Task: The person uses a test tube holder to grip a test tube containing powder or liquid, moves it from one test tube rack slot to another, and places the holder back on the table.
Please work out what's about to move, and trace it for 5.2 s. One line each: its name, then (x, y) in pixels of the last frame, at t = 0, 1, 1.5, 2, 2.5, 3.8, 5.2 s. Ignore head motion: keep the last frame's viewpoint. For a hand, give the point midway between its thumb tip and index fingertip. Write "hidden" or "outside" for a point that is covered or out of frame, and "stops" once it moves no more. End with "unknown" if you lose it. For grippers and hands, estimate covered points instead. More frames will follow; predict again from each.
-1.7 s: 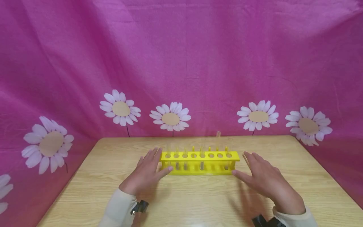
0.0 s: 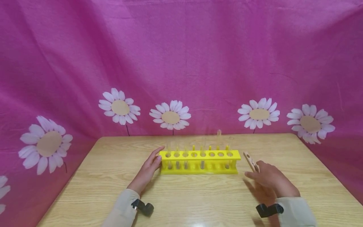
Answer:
wooden test tube holder: (254, 167) (253, 166) (252, 166) (252, 167) (251, 166) (253, 141) (221, 141)
right hand: (250, 167) (255, 173) (255, 173) (253, 172) (251, 165) (255, 144) (226, 147)

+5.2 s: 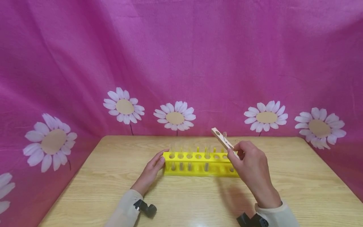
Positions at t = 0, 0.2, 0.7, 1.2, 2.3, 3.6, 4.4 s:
wooden test tube holder: (228, 144) (225, 145) (221, 147) (218, 150) (216, 156) stops
right hand: (231, 150) (228, 151) (226, 153) (223, 156) (222, 161) stops

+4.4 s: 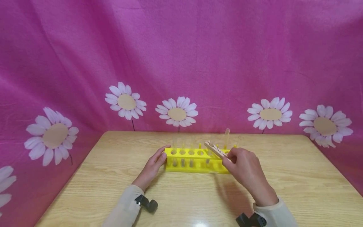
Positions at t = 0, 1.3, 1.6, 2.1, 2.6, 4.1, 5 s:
wooden test tube holder: (220, 153) (224, 146) (223, 144) (220, 145) (218, 147) (212, 154) (210, 157)
glass test tube with dark gray powder: (210, 149) (213, 140) (213, 137) (210, 138) (207, 140) (201, 149) (200, 153)
right hand: (227, 157) (229, 152) (229, 151) (226, 152) (223, 154) (217, 158) (215, 162)

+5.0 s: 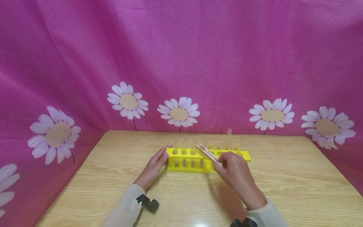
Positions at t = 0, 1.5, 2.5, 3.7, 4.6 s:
wooden test tube holder: (212, 157) (213, 150) (217, 146) (252, 141) (266, 155)
right hand: (217, 162) (218, 157) (221, 152) (255, 146) (265, 160)

